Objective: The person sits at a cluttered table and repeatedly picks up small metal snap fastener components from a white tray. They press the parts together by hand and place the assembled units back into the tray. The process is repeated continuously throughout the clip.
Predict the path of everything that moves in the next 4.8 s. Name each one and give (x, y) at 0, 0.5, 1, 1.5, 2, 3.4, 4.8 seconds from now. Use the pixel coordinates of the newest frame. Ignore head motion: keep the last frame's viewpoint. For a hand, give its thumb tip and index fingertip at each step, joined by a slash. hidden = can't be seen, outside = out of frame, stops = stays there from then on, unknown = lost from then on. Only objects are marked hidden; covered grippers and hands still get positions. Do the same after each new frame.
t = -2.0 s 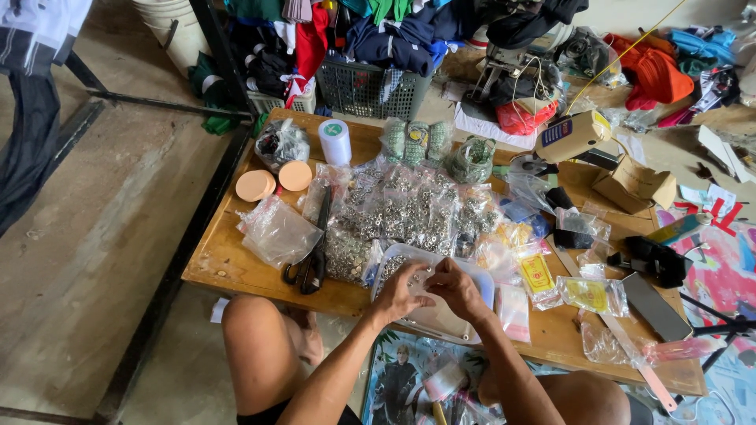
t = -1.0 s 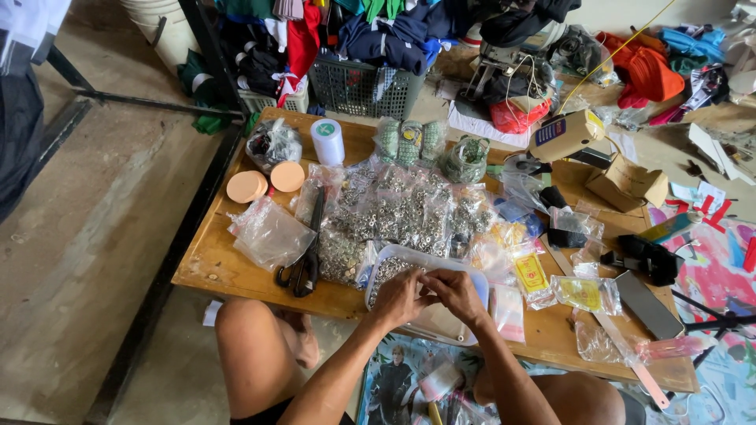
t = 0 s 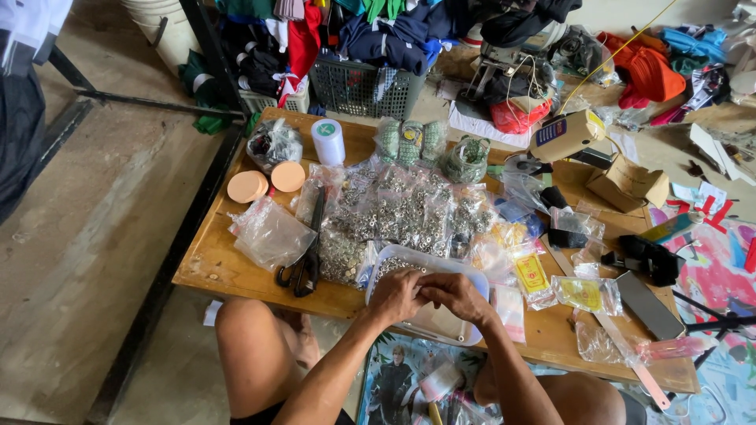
small clear zip bag: (419, 290) (418, 290) (416, 281) (412, 281) (404, 283) (412, 285) (413, 285)
left hand: (431, 294)/(423, 282) (431, 292)/(424, 278) (426, 288)/(419, 278) (420, 289)/(407, 273) (416, 289)/(403, 273) (418, 297)/(411, 277) (420, 298)/(412, 279)
right hand: (423, 292)/(413, 285) (422, 292)/(411, 287) (427, 284)/(414, 275) (413, 288)/(410, 281) (401, 302)/(399, 299) (430, 275)/(422, 269) (427, 275)/(422, 266)

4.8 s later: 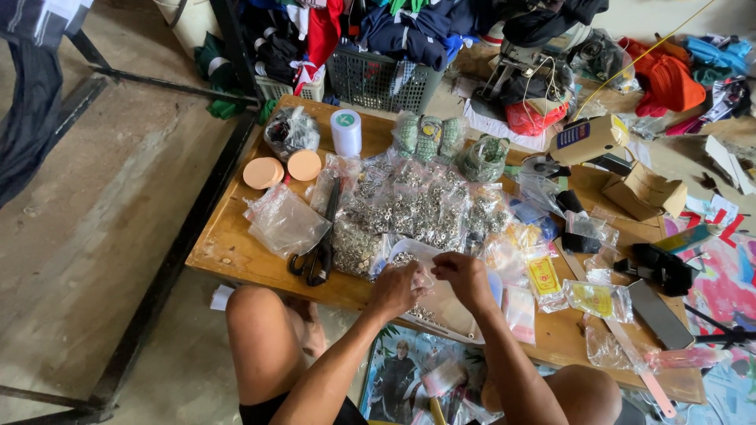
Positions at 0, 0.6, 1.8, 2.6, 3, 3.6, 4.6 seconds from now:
small clear zip bag: (422, 280) (416, 272) (421, 277) (416, 276) (421, 278) (427, 277) (437, 279)
left hand: (427, 293)/(421, 273) (428, 280)/(416, 266) (426, 291)/(421, 270) (424, 283)/(415, 268) (422, 290)/(420, 272) (442, 285)/(436, 271) (444, 268)/(445, 272)
right hand: (436, 270)/(432, 261) (413, 315)/(411, 319) (434, 275)/(433, 267) (429, 299)/(427, 293) (425, 280)/(422, 269) (440, 279)/(438, 277) (447, 270)/(445, 271)

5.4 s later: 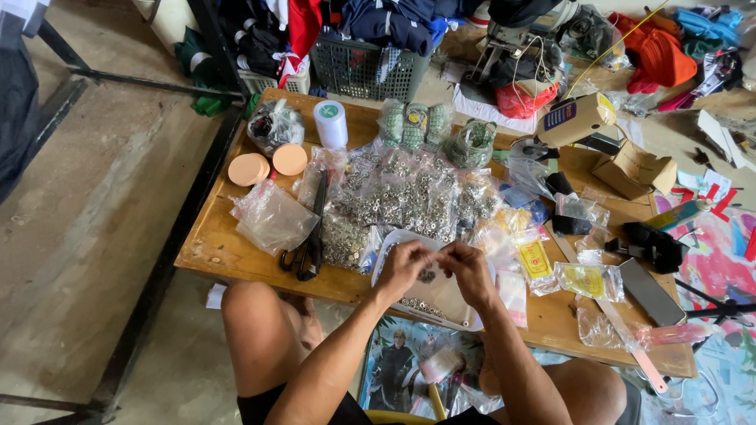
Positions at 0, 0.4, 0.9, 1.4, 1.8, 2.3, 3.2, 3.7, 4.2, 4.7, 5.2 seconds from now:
small clear zip bag: (429, 268) (426, 267) (413, 225) hidden hidden hidden hidden hidden hidden hidden hidden
small clear zip bag: hidden hidden hidden hidden hidden (499, 267) (454, 261) (432, 261) stops
left hand: (441, 256)/(439, 263) (424, 261)/(427, 261) (421, 210)/(420, 212) (405, 262)/(406, 262) (400, 257)/(402, 259) (403, 260)/(403, 261) (434, 268)/(443, 242) (434, 261)/(426, 268) (430, 260)/(425, 269) (437, 274)/(420, 270) (444, 283)/(431, 252)
right hand: (437, 257)/(438, 259) (428, 260)/(431, 255) (442, 257)/(440, 257) (411, 299)/(409, 298) (404, 288)/(398, 280) (486, 262)/(508, 263) (468, 247)/(465, 251) (444, 267)/(437, 254) (435, 265)/(440, 250) (440, 272)/(429, 268) (430, 267)/(430, 277)

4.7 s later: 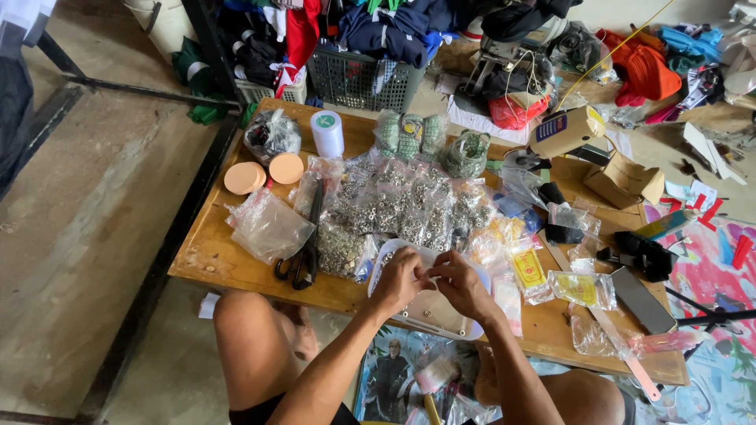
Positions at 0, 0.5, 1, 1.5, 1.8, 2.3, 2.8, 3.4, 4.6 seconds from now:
small clear zip bag: (426, 272) (427, 270) (422, 275) (404, 267) (392, 259) (396, 262) (399, 265) (423, 281) (425, 282)
left hand: (435, 282)/(418, 278) (441, 290)/(429, 260) (440, 282)/(430, 276) (416, 272)/(410, 266) (403, 262)/(392, 258) (403, 261)/(395, 258) (412, 266)/(401, 255) (433, 291)/(431, 272) (437, 293)/(433, 274)
right hand: (438, 279)/(427, 275) (429, 275)/(429, 284) (426, 270)/(421, 268) (437, 256)/(431, 258) (406, 285)/(412, 273) (401, 304)/(401, 289) (406, 308)/(401, 307) (439, 279)/(435, 271) (441, 271)/(433, 264)

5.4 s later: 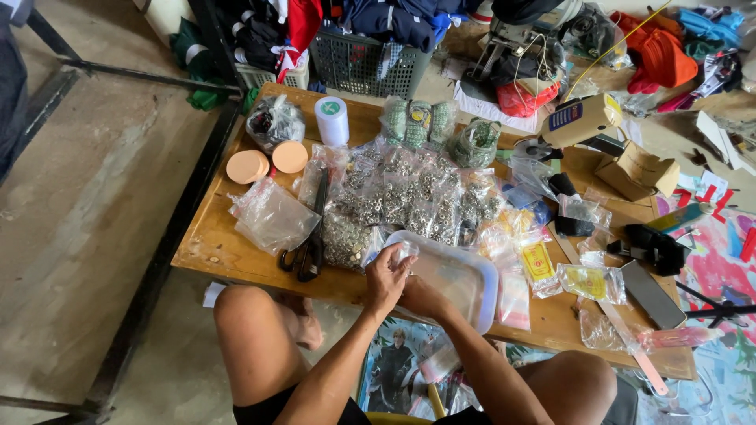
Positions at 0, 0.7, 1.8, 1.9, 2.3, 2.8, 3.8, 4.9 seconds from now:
small clear zip bag: (405, 253) (421, 268) (422, 267) (422, 267) (424, 264) (425, 264) (427, 273) (422, 276)
left hand: (415, 257)/(404, 247) (436, 272)/(434, 267) (432, 275)/(429, 257) (433, 274)/(428, 255) (434, 274)/(429, 256) (435, 274)/(428, 255) (430, 266)/(432, 268) (425, 267)/(426, 271)
right hand: (390, 300)/(391, 299) (454, 260)/(452, 251) (442, 260)/(434, 252) (444, 261)/(436, 253) (443, 261)/(432, 253) (442, 251)/(438, 245) (440, 267)/(439, 261) (429, 271)/(429, 266)

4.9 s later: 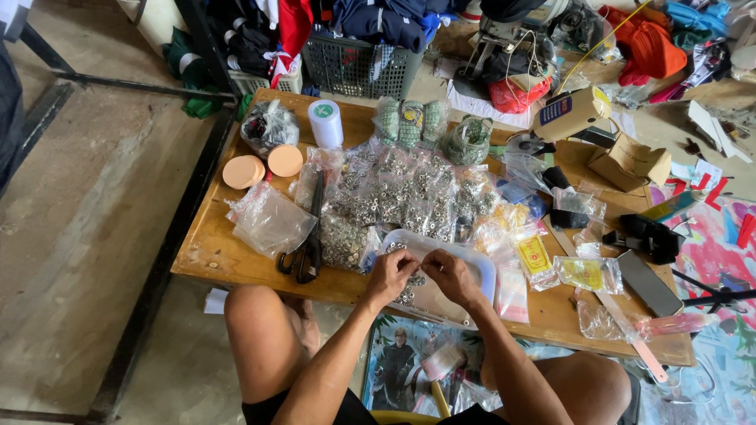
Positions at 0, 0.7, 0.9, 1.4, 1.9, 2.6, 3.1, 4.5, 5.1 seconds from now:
small clear zip bag: (416, 274) (411, 279) (411, 280) (439, 238) hidden hidden hidden hidden hidden
small clear zip bag: hidden hidden hidden hidden hidden hidden (517, 254) (439, 259) (435, 258)
left hand: (418, 265)/(419, 268) (416, 258)/(414, 266) (407, 252)/(407, 256) (409, 254)/(406, 246) (412, 263)/(415, 264) (422, 247)/(421, 250) (420, 257)/(418, 258) (441, 260)/(439, 261) (441, 264)/(437, 268)
right hand: (422, 269)/(422, 263) (418, 267)/(430, 269) (405, 282)/(409, 275) (432, 226)/(434, 234) (462, 224)/(458, 220) (503, 274)/(510, 267) (511, 263)/(521, 248) (447, 267)/(444, 248) (443, 263)/(440, 243)

